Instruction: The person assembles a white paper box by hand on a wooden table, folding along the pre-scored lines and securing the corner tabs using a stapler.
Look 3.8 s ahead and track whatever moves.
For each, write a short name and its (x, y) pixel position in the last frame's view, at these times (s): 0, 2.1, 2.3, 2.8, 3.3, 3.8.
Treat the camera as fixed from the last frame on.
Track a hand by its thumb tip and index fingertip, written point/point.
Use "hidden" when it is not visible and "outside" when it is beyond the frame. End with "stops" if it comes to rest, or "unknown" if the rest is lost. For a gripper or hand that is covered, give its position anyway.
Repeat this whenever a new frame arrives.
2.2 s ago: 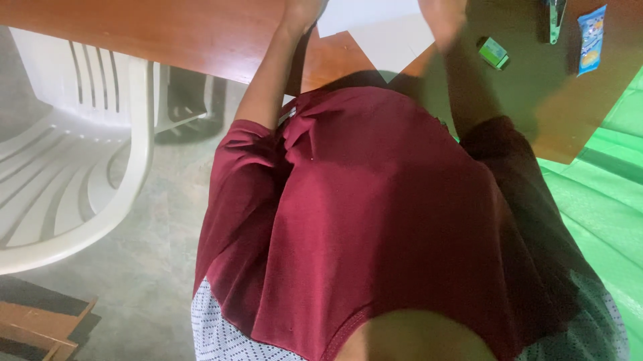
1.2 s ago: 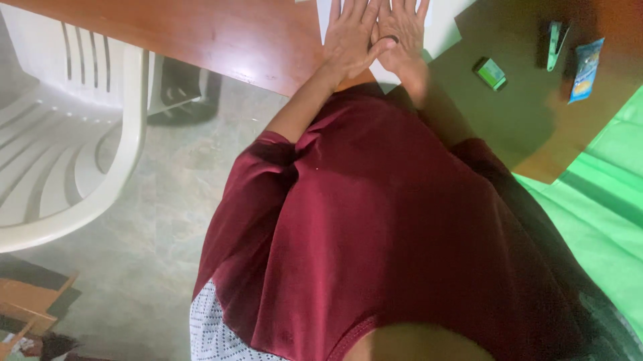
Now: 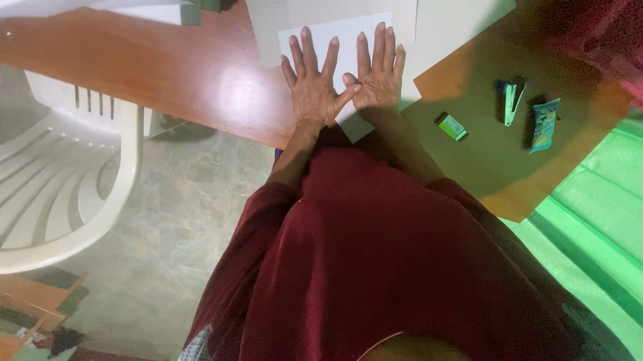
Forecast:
white paper box blank: (340, 52) (359, 68) (362, 69) (355, 69) (354, 69) (346, 73)
left hand: (363, 85)/(333, 38) (331, 99)/(320, 53) (327, 99)/(320, 60) (317, 66)/(303, 50) (309, 72)/(316, 38) (343, 77)/(343, 49)
right hand: (346, 67)/(364, 28) (396, 73)/(411, 62) (397, 76)/(408, 64) (396, 61)/(407, 76) (396, 68)/(374, 44) (341, 94)/(350, 52)

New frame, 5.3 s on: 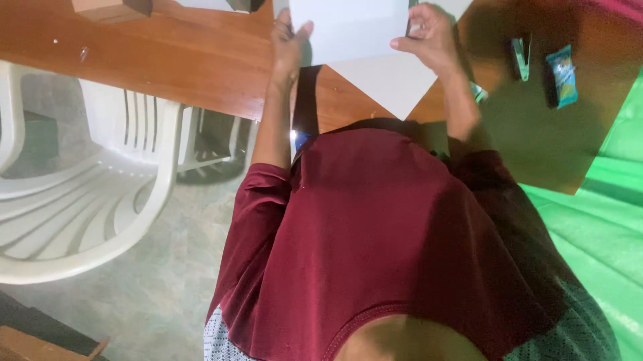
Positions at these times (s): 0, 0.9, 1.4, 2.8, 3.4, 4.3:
white paper box blank: (352, 27) (365, 39) (365, 42) (408, 45) (368, 63) (368, 64)
right hand: (395, 43)/(404, 19) (396, 46)/(402, 13) (398, 50)/(420, 23) (372, 100)/(372, 76) (401, 97)/(395, 89) (382, 75)/(387, 78)

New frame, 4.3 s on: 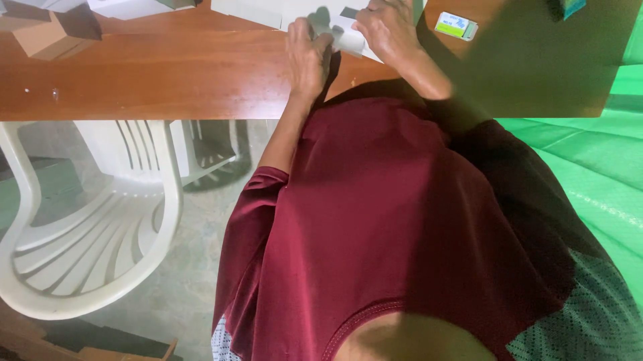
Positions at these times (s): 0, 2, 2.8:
white paper box blank: (337, 17) outside outside
left hand: (328, 44)/(330, 36) outside outside
right hand: (356, 25)/(363, 27) outside outside

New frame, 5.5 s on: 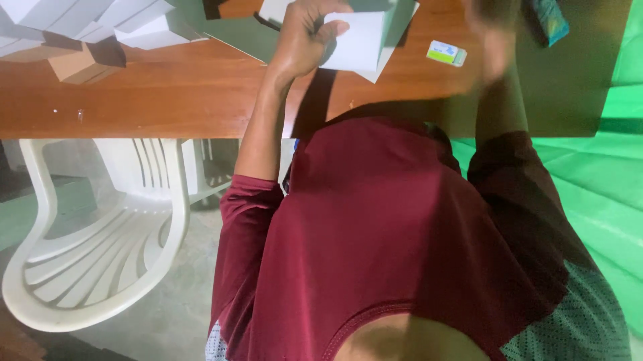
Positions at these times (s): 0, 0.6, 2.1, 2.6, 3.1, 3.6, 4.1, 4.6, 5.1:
white paper box blank: (347, 35) (346, 42) (358, 45) (353, 67) (352, 63) (335, 31) (299, 10) (309, 14) (323, 17)
blue and metal stapler: hidden (412, 13) (392, 57) (405, 51) (392, 81) (388, 11) outside outside outside
left hand: (345, 22)/(352, 16) (341, 36)/(348, 29) (339, 45)/(350, 43) (333, 101)/(348, 79) (351, 113)/(360, 109) (325, 48)/(308, 25) outside outside (327, 46)/outside

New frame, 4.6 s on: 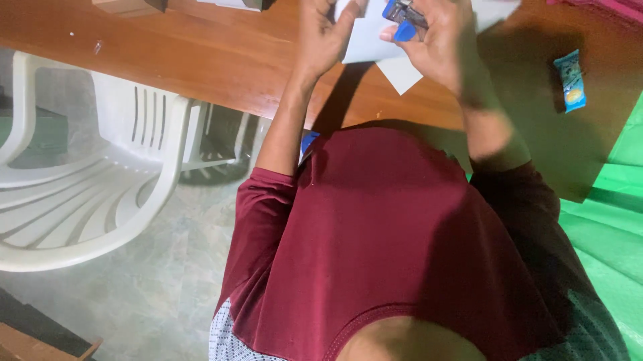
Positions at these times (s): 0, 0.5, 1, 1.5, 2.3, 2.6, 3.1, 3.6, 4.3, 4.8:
white paper box blank: (370, 30) (391, 38) (392, 48) (390, 52) (393, 79) (388, 80) (393, 88) (394, 96) (396, 90) (385, 87)
blue and metal stapler: (404, 18) (444, 20) (437, 43) (431, 56) (421, 45) (422, 52) (416, 59) (413, 66) (420, 60) (420, 70)
left hand: outside/(355, 4) (393, 66)/outside (392, 61)/(386, 6) (392, 61)/(384, 8) (380, 87)/(385, 28) (385, 88)/(385, 34) (382, 81)/(387, 45) (383, 98)/(382, 55) (373, 78)/(376, 46) (361, 64)/(361, 53)
right hand: (386, 33)/(398, 12) (410, 44)/(428, 31) (407, 53)/(421, 37) (402, 56)/(408, 37) (400, 55)/(415, 57) (399, 62)/(413, 63) (401, 65)/(412, 58) (397, 72)/(410, 73) (401, 64)/(409, 62) (411, 78)/(423, 80)

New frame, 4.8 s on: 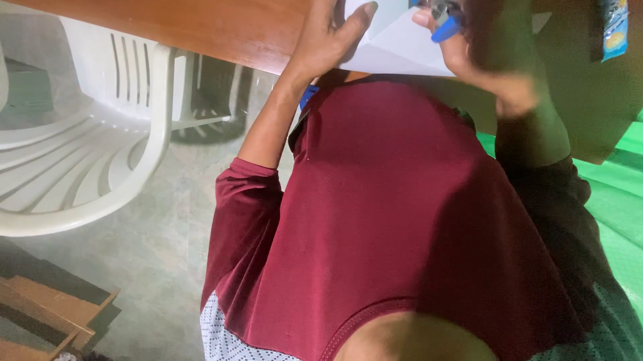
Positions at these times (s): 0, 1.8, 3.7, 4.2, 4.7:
white paper box blank: (397, 40) (422, 25) (427, 31) (431, 11) (431, 15)
blue and metal stapler: (442, 18) (456, 6) (444, 1) outside outside
left hand: (369, 9)/outside (406, 29)/outside (412, 8)/outside (424, 33)/outside (405, 13)/outside
right hand: (431, 28)/(445, 31) (458, 4)/(467, 8) (428, 13)/(438, 11) unknown

